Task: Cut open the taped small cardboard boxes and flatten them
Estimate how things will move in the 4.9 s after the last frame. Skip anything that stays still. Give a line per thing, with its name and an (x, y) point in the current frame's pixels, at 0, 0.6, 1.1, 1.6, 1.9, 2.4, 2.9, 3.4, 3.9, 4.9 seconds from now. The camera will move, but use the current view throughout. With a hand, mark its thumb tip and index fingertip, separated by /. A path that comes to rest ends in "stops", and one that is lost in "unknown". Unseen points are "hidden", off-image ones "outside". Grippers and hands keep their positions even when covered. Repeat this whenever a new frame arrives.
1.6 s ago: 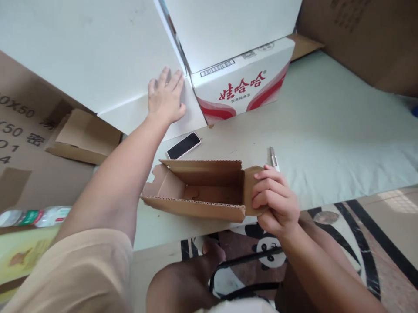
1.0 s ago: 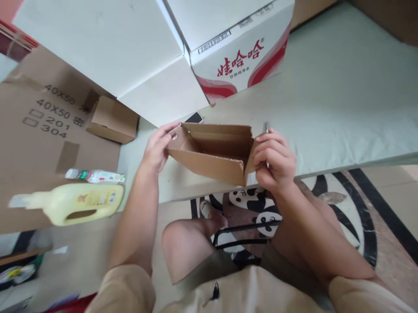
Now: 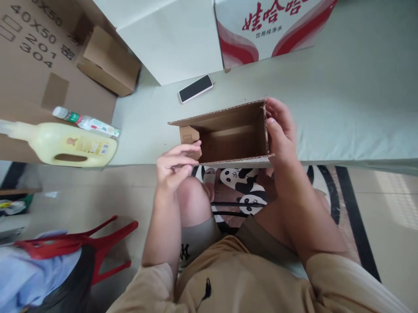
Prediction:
small brown cardboard box: (223, 135) (228, 129) (226, 129) (231, 132) (219, 129) (216, 104) (235, 122) (238, 122) (234, 122) (219, 119)
white utility knife: (277, 113) (277, 113) (277, 113) (277, 113) (277, 113) (277, 113) (277, 113) (275, 116) (254, 102) (244, 99)
right hand: (267, 121)/(260, 102) (260, 125)/(248, 116) (260, 126)/(266, 99) (264, 125)/(254, 119) (264, 117)/(256, 114) (263, 134)/(248, 107) (258, 134)/(247, 135) (270, 130)/(268, 127) (257, 114)/(251, 110) (214, 95)/(213, 84)

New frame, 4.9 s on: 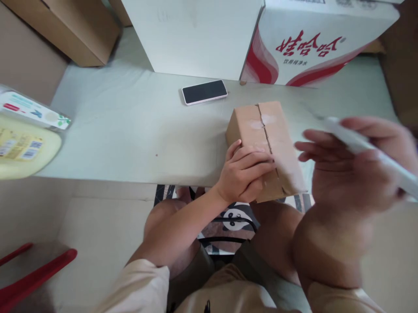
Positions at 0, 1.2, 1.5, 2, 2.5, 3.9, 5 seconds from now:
white utility knife: (366, 151) (317, 151) (323, 147) (306, 146) (303, 146) (339, 181) (343, 194)
right hand: (350, 143)/(342, 123) (293, 142)/(281, 132) (298, 141)/(291, 127) (290, 141)/(287, 128) (289, 141)/(284, 132) (303, 164)/(305, 167) (350, 179)/(327, 189)

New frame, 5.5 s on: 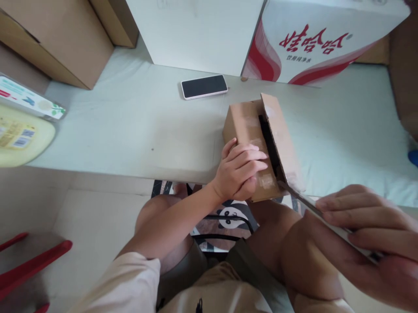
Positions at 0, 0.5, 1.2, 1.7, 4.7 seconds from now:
small brown cardboard box: (260, 146) (265, 146) (241, 140) (230, 122) (274, 152)
white utility knife: (340, 230) (370, 175) (280, 139) (276, 148) (276, 148)
left hand: (254, 178)/(266, 170) (248, 176)/(258, 171) (220, 162)/(231, 154) (201, 130)/(200, 125) (203, 152)/(219, 148)
right hand: (305, 211)/(330, 234) outside/(382, 170) (266, 156)/(267, 146) (265, 154)/(260, 156) (333, 144)/(297, 143)

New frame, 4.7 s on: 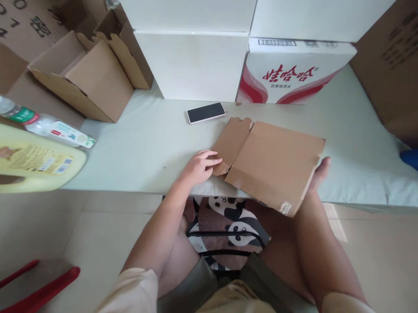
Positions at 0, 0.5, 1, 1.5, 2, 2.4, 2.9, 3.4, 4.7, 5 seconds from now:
small brown cardboard box: (269, 163) (263, 154) (333, 187) (404, 112) (346, 80) stops
small brown cardboard box: (84, 78) (84, 78) (84, 78) (84, 78) (84, 78) (84, 78) (84, 78) hidden (222, 160) (220, 159)
left hand: (209, 166)/(222, 162) (216, 152)/(213, 145) (234, 157)/(234, 158) (231, 157)/(232, 159) (217, 152)/(218, 155) (203, 158)/(207, 161) (160, 149)/(158, 159) (142, 145)/(143, 156) (196, 131)/(204, 129) (194, 135)/(203, 129)
right hand: (319, 152)/(290, 153) (313, 164)/(305, 159) (365, 216)/(374, 232) (395, 148)/(404, 154) (338, 104)/(333, 109) (288, 133)/(288, 134) (177, 124)/(175, 119) unknown

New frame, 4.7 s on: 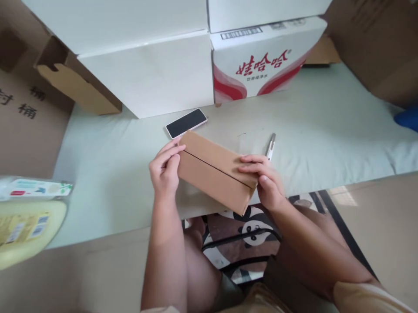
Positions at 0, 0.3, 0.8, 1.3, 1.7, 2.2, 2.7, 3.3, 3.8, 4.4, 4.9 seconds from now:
small brown cardboard box: (216, 172) (213, 170) (186, 136) (231, 148) (225, 151) (219, 155) stops
white utility knife: (270, 148) (270, 148) (270, 148) (270, 148) (270, 148) (270, 148) (270, 148) (270, 148) (270, 148) (270, 151) (263, 154)
left hand: (177, 153)/(185, 148) (176, 158)/(184, 149) (173, 150)/(183, 146) (210, 164)/(211, 166) (203, 153)/(205, 143) (206, 164)/(218, 159) (206, 165)/(218, 159) (204, 165)/(217, 158) stops
right hand: (261, 176)/(239, 173) (270, 163)/(258, 154) (236, 199)/(239, 157) (256, 187)/(245, 161) (245, 191)/(237, 169) (239, 194)/(230, 175) (239, 194)/(231, 176) (240, 194)/(231, 176) (239, 194)/(232, 175) (261, 159)/(262, 151) (268, 157)/(258, 155)

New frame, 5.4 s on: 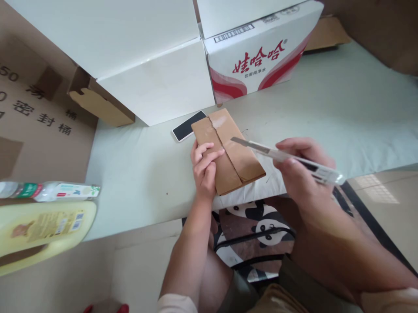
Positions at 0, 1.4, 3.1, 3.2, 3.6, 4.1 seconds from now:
small brown cardboard box: (227, 151) (211, 150) (211, 162) (219, 170) (244, 197) (228, 130)
white utility knife: (291, 161) (270, 138) (283, 133) (283, 133) (283, 133) hidden
left hand: (211, 161)/(224, 154) (180, 158)/(186, 157) unknown
right hand: (280, 160)/(267, 153) (261, 157)/(260, 142) (283, 138)/(275, 150) (274, 145)/(269, 143) (270, 151)/(267, 139) (284, 134)/(265, 132)

